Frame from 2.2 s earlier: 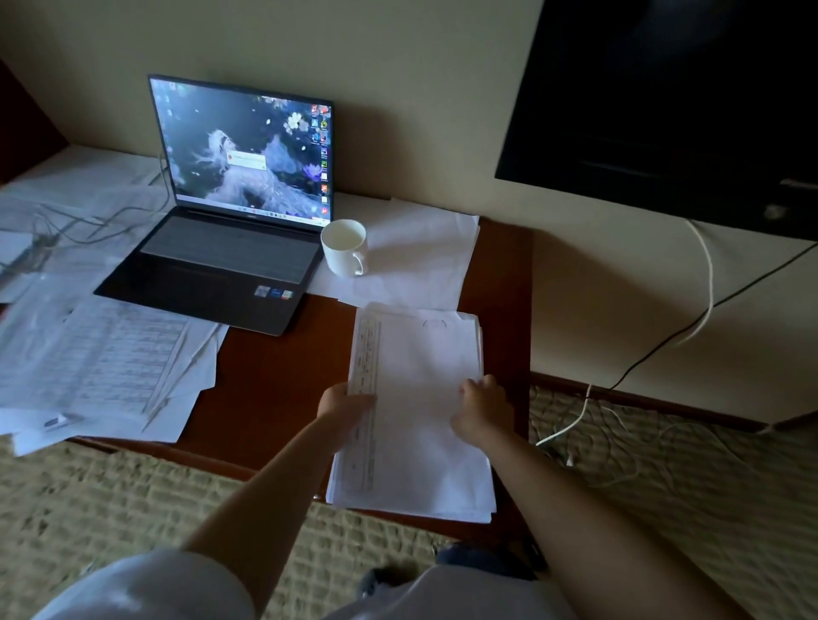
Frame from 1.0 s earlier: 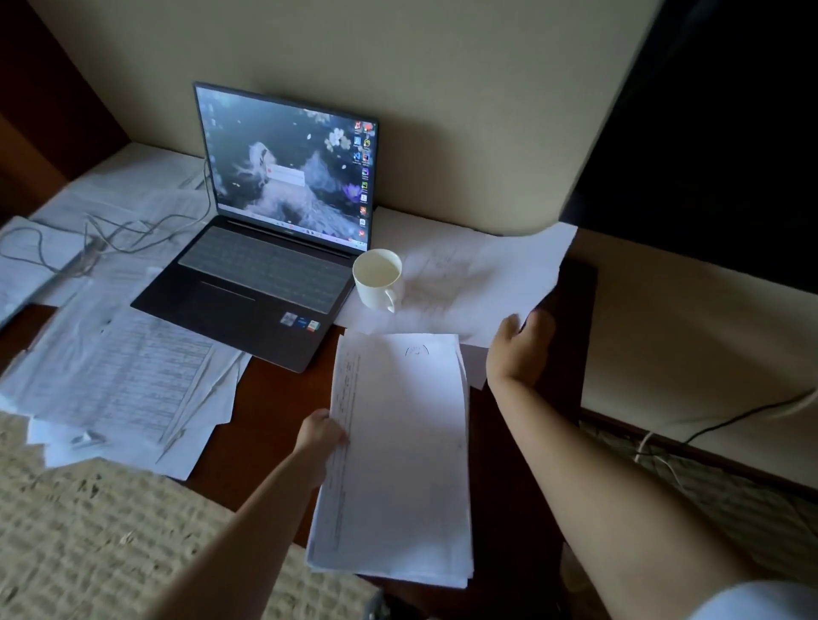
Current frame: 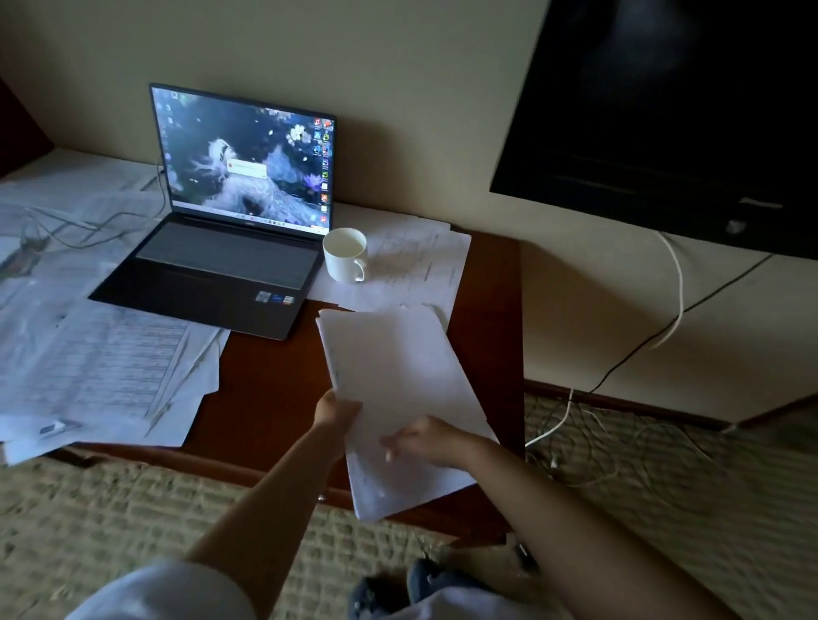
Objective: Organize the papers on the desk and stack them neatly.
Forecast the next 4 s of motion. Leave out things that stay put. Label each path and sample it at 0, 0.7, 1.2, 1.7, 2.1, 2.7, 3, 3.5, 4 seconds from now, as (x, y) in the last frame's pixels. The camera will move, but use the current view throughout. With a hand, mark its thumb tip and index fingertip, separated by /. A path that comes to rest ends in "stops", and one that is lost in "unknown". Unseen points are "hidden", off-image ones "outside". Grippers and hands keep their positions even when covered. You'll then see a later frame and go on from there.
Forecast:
stack of white papers: (404, 415) (377, 398) (375, 388) (381, 395) (383, 398) (397, 398) (383, 395) (371, 386) (394, 376)
white mug: (345, 254) (345, 254) (345, 254) (345, 254) (345, 254) (345, 254) (367, 262) (375, 248) (488, 283)
blank white sheet: (404, 399) (376, 396) (377, 386) (382, 393) (384, 396) (398, 395) (385, 391) (373, 380) (397, 367)
printed form sheet: (412, 271) (412, 271) (417, 261) (431, 264) (424, 261) (439, 270) (436, 280) stops
left hand: (361, 405)/(360, 398) (310, 375)/(310, 383) (313, 372)/(317, 374) (319, 378)/(319, 377) (319, 386)/(317, 384) (350, 371)/(343, 372) (339, 370)/(331, 368) (326, 354)/(328, 337) (345, 346)/(358, 331)
right hand: (381, 448)/(390, 457) (422, 298)/(433, 299) (428, 294)/(449, 295) (461, 301)/(473, 287) (470, 299)/(469, 291) (458, 291)/(477, 283) (381, 273)/(383, 280) (392, 259)/(382, 272) (498, 289)/(482, 306)

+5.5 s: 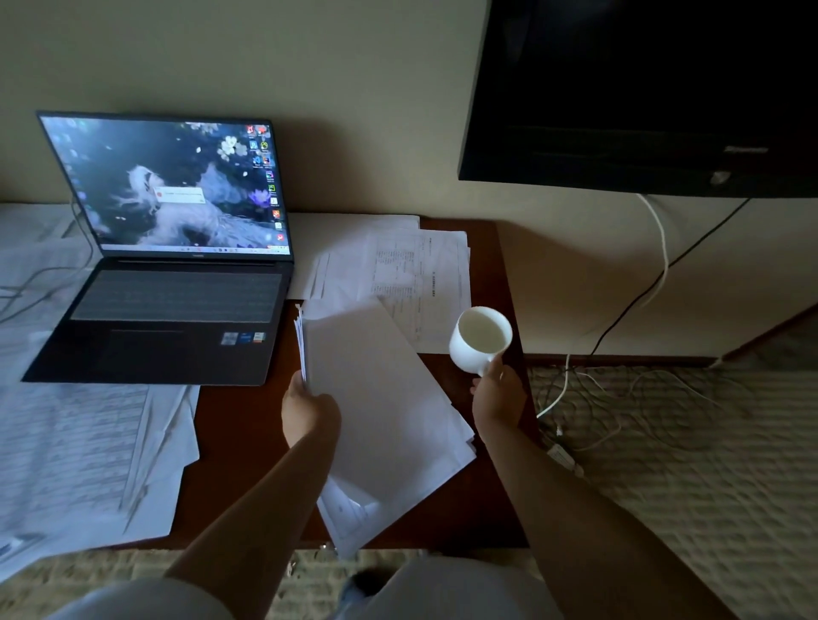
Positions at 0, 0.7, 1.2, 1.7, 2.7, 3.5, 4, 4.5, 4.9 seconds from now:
stack of white papers: (381, 415) (370, 492) (397, 482) (414, 463) (425, 447) (430, 455) (430, 444) (406, 444) (418, 437)
white mug: (479, 340) (321, 326) (293, 335) stops
blank white sheet: (381, 409) (372, 489) (399, 479) (416, 460) (427, 444) hidden hidden hidden hidden
printed form sheet: (412, 288) (412, 288) (412, 288) (416, 283) (421, 282) (422, 449) (419, 437) (404, 442) (414, 435)
curled blank white sheets: hidden (349, 269) (349, 269) (349, 269) (349, 269) (349, 269) (349, 269) (366, 273) (399, 260)
left hand: (314, 403)/(322, 380) (312, 450)/(309, 443) (359, 444)/(353, 431) (359, 425)/(352, 414) (368, 422)/(359, 420) (372, 452)/(375, 427) (367, 417)/(369, 406) (353, 414)/(351, 404) (361, 408)/(353, 397)
right hand: (496, 350)/(474, 369) (346, 326)/(339, 345) (354, 325)/(361, 330) (392, 352)/(406, 316) (429, 344)/(425, 349) (445, 403)/(464, 381) (446, 356)/(448, 334) (396, 314)/(400, 322) (449, 301)/(440, 299)

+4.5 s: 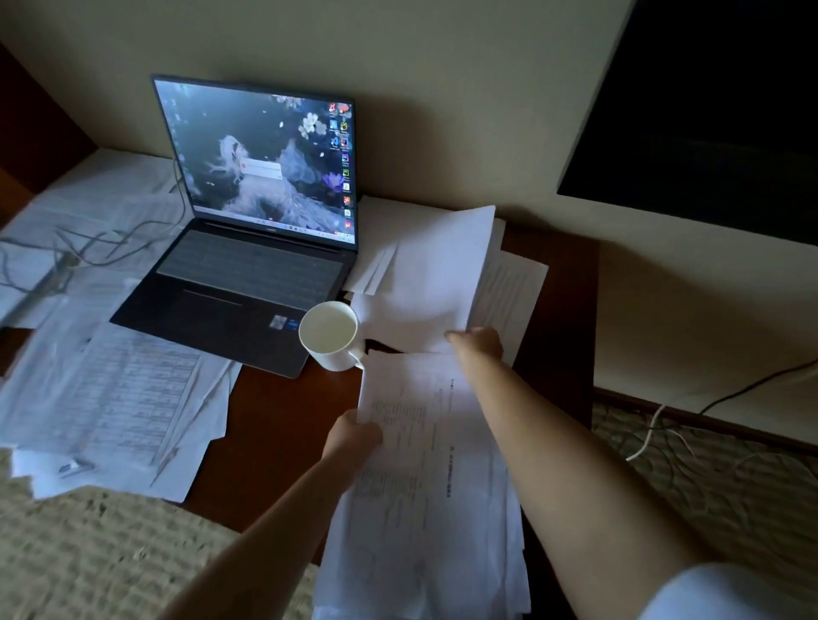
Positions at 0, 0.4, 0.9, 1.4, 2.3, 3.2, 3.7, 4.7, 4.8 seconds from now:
stack of white papers: (424, 483) (439, 481) (448, 522) (451, 540) (462, 541) (452, 548) (444, 576) (444, 519) (445, 517)
printed form sheet: (422, 481) (433, 479) (420, 523) hidden hidden hidden hidden hidden hidden
curled blank white sheets: (428, 279) (467, 271) (463, 381) (399, 481) (418, 486) (404, 474) (413, 478) (440, 511) (442, 507)
left hand: (376, 434)/(377, 422) (384, 431)/(381, 414) (391, 452)/(398, 447) (358, 457)/(386, 482) (396, 465)/(400, 492) (375, 487)/(398, 497) (368, 482)/(384, 449) (403, 473)/(393, 451) (406, 482)/(397, 453)
right hand: (448, 333)/(452, 343) (513, 333)/(505, 326) (518, 393)/(516, 388) (393, 600)/(397, 586) (429, 511)/(430, 524) (395, 513)/(394, 498) (452, 498)/(450, 521) (521, 503)/(544, 499) (504, 492)/(547, 487)

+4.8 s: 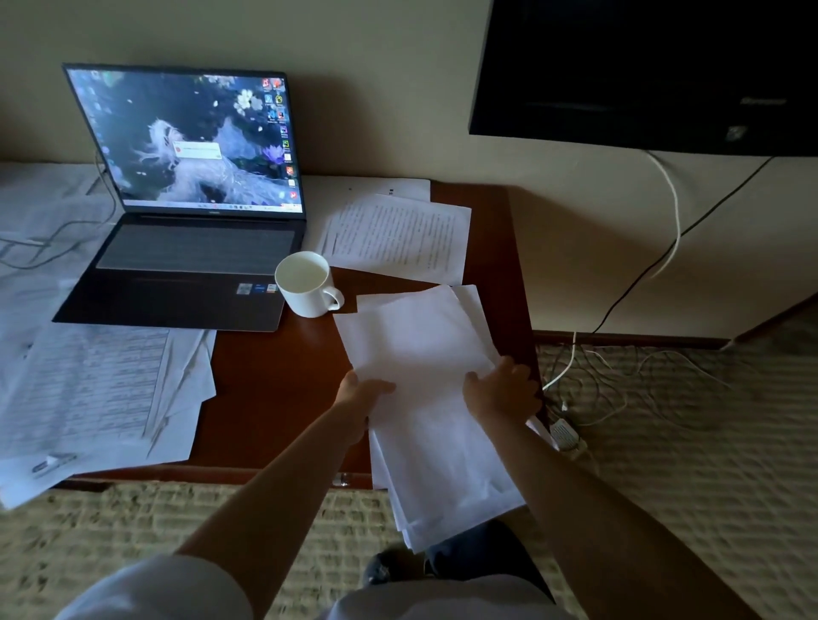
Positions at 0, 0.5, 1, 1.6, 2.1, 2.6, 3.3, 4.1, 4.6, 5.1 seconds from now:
stack of white papers: (435, 409) (438, 378) (423, 271) (419, 313) (418, 308) (416, 326) (415, 372) (410, 378) (422, 361) (437, 353)
curled blank white sheets: (429, 407) (438, 378) (420, 274) (419, 313) (418, 308) (416, 326) (415, 372) (410, 378) (422, 361) hidden
sheet with dense text: (400, 236) (400, 236) (400, 236) (400, 236) (400, 236) (400, 236) (400, 236) (392, 229) (410, 208) (427, 328)
left hand: (397, 389)/(383, 374) (388, 371)/(385, 335) (371, 286)/(343, 251) (383, 307)/(343, 285) (387, 316)/(360, 303) (388, 320)/(372, 314) (379, 367)/(369, 357) (381, 367)/(365, 361) (384, 358)/(375, 354) (385, 334)/(392, 337)
right hand: (477, 373)/(508, 364) (482, 373)/(498, 349) (479, 284)/(496, 248) (490, 310)/(532, 252) (491, 319)/(508, 278) (476, 313)/(475, 298) (443, 263)/(455, 270) (426, 260)/(441, 255) (445, 238)/(442, 241) (454, 403)/(451, 393)

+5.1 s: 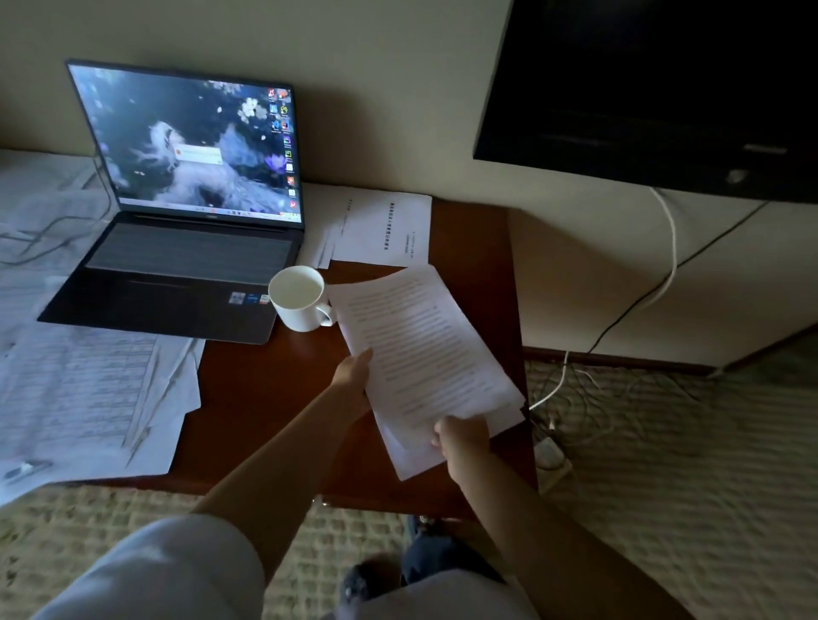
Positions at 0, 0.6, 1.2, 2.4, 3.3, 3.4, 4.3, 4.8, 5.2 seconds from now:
stack of white papers: (428, 377) (417, 373) (407, 301) (417, 374) (410, 371) (407, 371) (430, 402) (425, 391) (437, 399)
sheet with dense text: (419, 352) (418, 371) (407, 301) (418, 372) (410, 367) (407, 368) (431, 406) hidden hidden
title page document with red stamp: (381, 228) (381, 228) (381, 228) (381, 228) (371, 208) (370, 208) (438, 319) (411, 386) (436, 398)
left hand: (376, 355)/(384, 357) (366, 369)/(374, 352) (360, 323)/(345, 288) (378, 358)/(367, 348) (370, 338)/(361, 331) (366, 342)/(361, 334) (353, 340)/(374, 348) (386, 363)/(384, 359) (406, 379)/(395, 376)
right hand: (441, 428)/(439, 417) (459, 388)/(478, 372) (474, 313)/(486, 292) (440, 292)/(451, 279) (406, 242)/(398, 258) (401, 243)/(391, 260) (550, 337)/(547, 345) (473, 304)/(475, 277) (464, 327)/(471, 325)

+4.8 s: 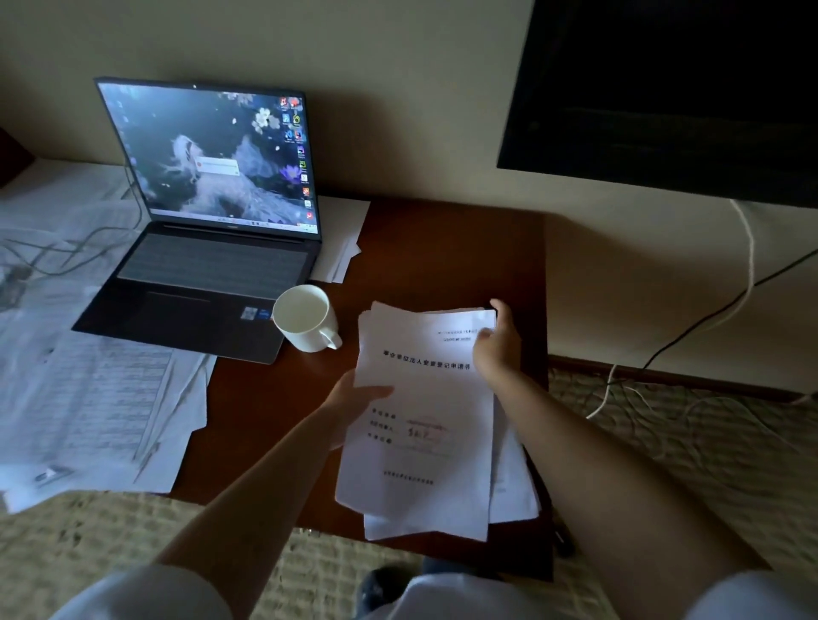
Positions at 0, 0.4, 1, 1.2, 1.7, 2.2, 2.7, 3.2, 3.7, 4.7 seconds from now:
stack of white papers: (432, 424) (446, 433) (410, 329) (394, 369) (401, 379) (264, 393) outside outside outside outside
title page document with red stamp: (419, 415) (445, 431) (410, 329) (390, 370) (400, 381) (263, 394) outside outside outside outside
left hand: (391, 393)/(390, 385) (411, 411)/(401, 405) (356, 343)/(340, 334) (352, 379)/(328, 350) (360, 403)/(339, 390) (223, 414)/(220, 422) outside outside outside outside
right hand: (491, 330)/(496, 298) (481, 353)/(490, 350) (504, 334)/(498, 315) (478, 368)/(512, 326) (449, 393)/(457, 371) (310, 405)/(340, 408) (17, 433)/(40, 426) outside outside outside

